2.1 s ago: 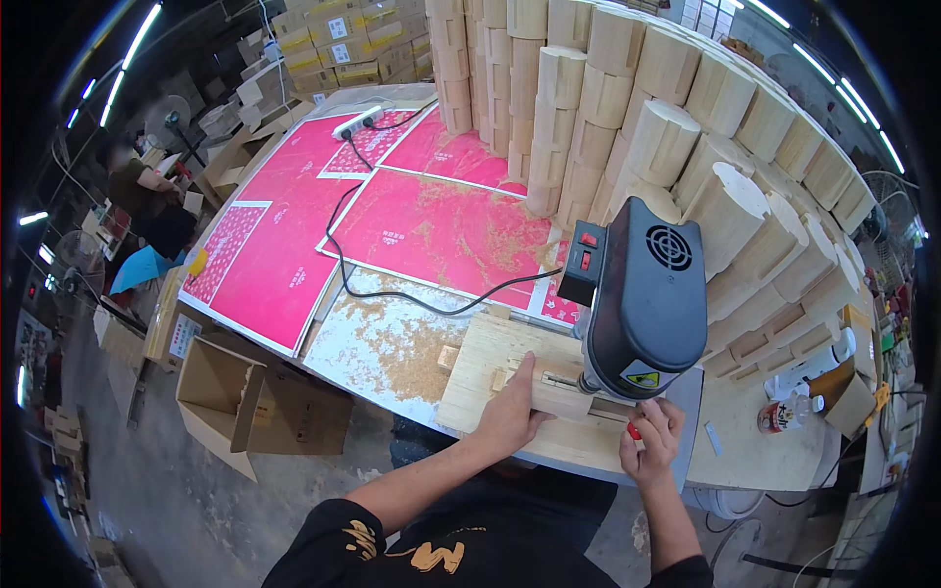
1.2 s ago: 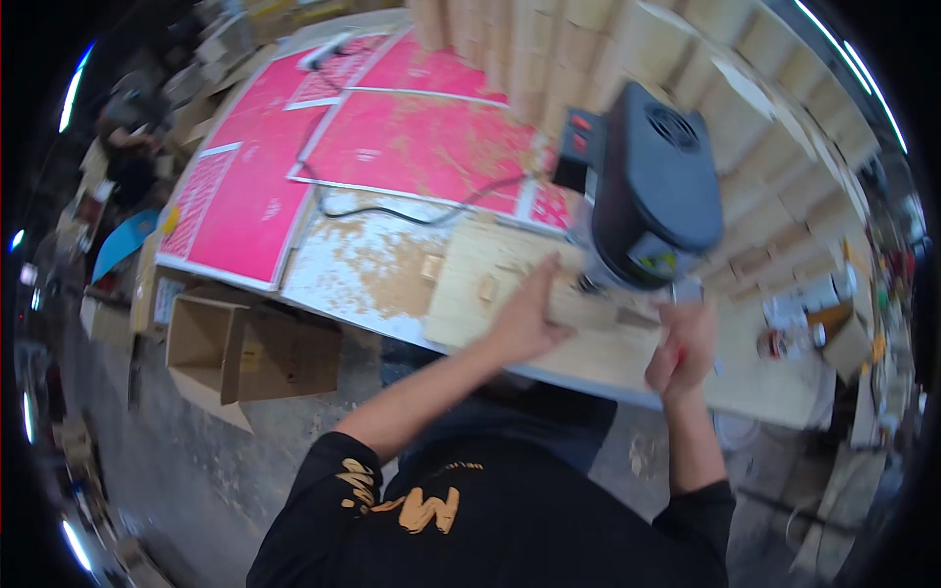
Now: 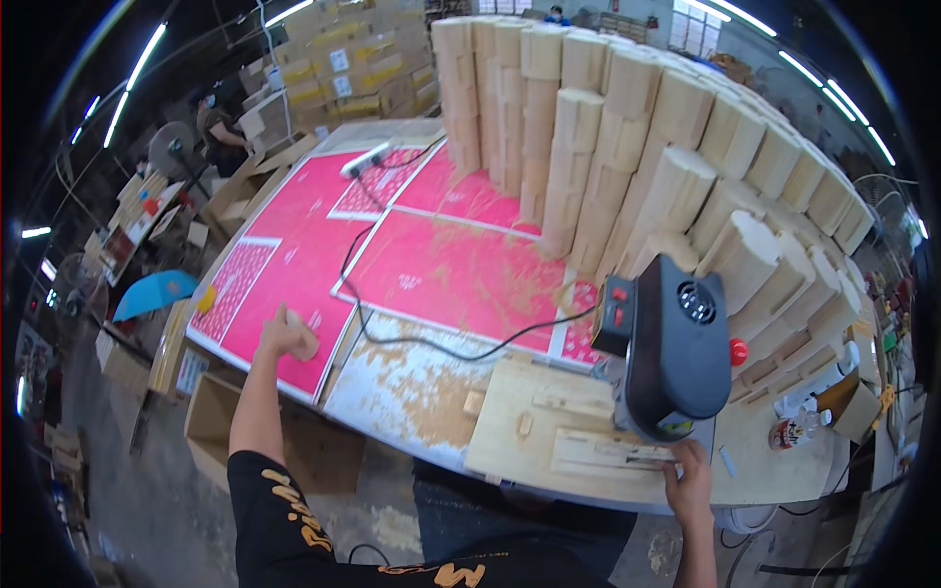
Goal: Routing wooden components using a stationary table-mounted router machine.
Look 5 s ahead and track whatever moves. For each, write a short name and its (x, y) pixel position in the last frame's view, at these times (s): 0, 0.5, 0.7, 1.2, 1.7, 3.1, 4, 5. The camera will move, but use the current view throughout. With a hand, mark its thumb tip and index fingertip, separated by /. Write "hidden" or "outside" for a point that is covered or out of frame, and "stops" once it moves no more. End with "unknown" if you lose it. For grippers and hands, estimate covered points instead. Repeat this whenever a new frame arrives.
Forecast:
wooden cylinder block: (300, 338) (313, 319) stops
wooden cylinder block: (578, 119) (578, 119) (594, 122) (552, 293) (562, 446) (592, 427) (611, 433) (535, 432)
machine feed lever with red knob: (737, 351) (737, 351) (737, 351) (737, 351) (737, 351) (705, 480) (676, 485) (747, 353)
left hand: (321, 321)/(298, 295) (561, 107)/(526, 85) (598, 140)/(570, 105) (525, 320)/(543, 262) (535, 466)/(576, 432) (570, 450)/(560, 398) (602, 459)/(586, 394) (510, 465)/(520, 410)
right hand: (669, 470)/(675, 451) (665, 476)/(674, 456) (662, 476)/(673, 453) (662, 486)/(665, 465) (661, 471)/(666, 451) (692, 449)/(688, 443) (665, 465)/(663, 460) (671, 467)/(677, 452)

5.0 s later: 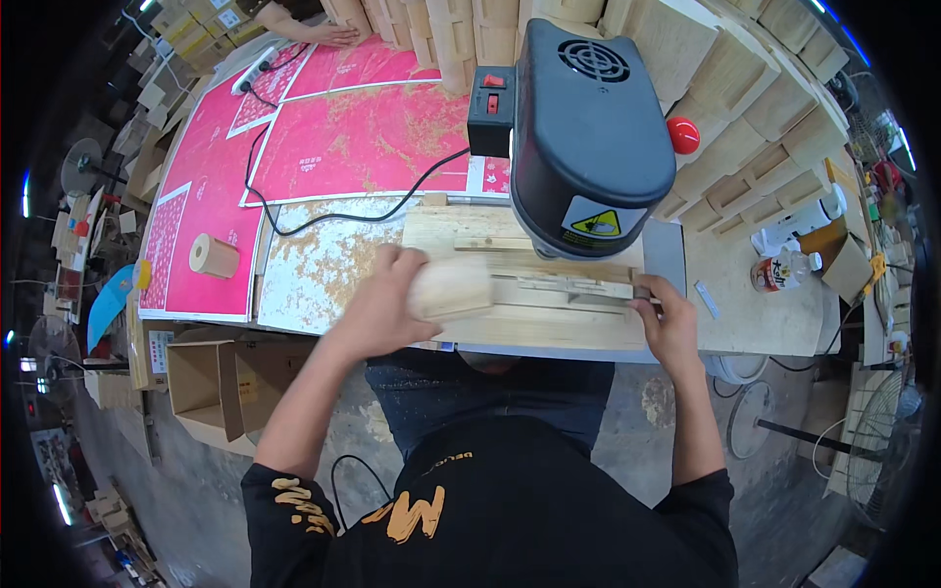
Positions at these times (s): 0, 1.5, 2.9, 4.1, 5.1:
wooden cylinder block: (450, 287) (524, 273) (556, 274) (496, 280) (521, 267)
machine feed lever with red knob: (682, 135) (682, 135) (626, 323) (700, 134) (629, 328)
left hand: (435, 333)/(430, 267) (516, 303)/(470, 240) (540, 300)/(502, 238) (481, 316)/(479, 262) (516, 297)/(466, 233)
right hand: (628, 302)/(632, 282) (612, 284)/(618, 259) (612, 298)/(612, 292) (605, 292)/(606, 268) (609, 304)/(609, 294)

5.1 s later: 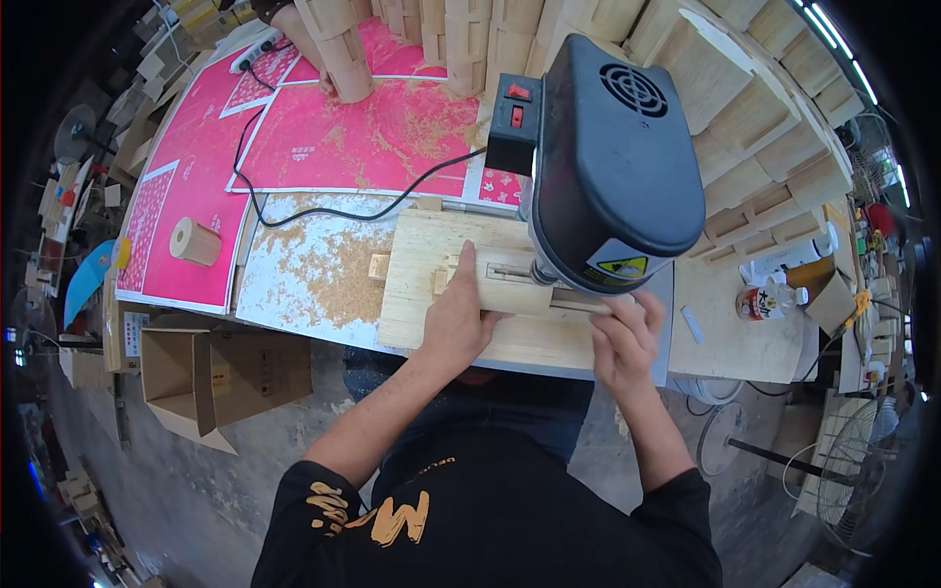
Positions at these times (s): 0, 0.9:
wooden cylinder block: (513, 281) (538, 285)
machine feed lever with red knob: (617, 350) (654, 345)
left hand: (505, 310)/(461, 241) (531, 315)/(507, 233)
right hand: (603, 329)/(603, 318) (637, 305)/(636, 287)

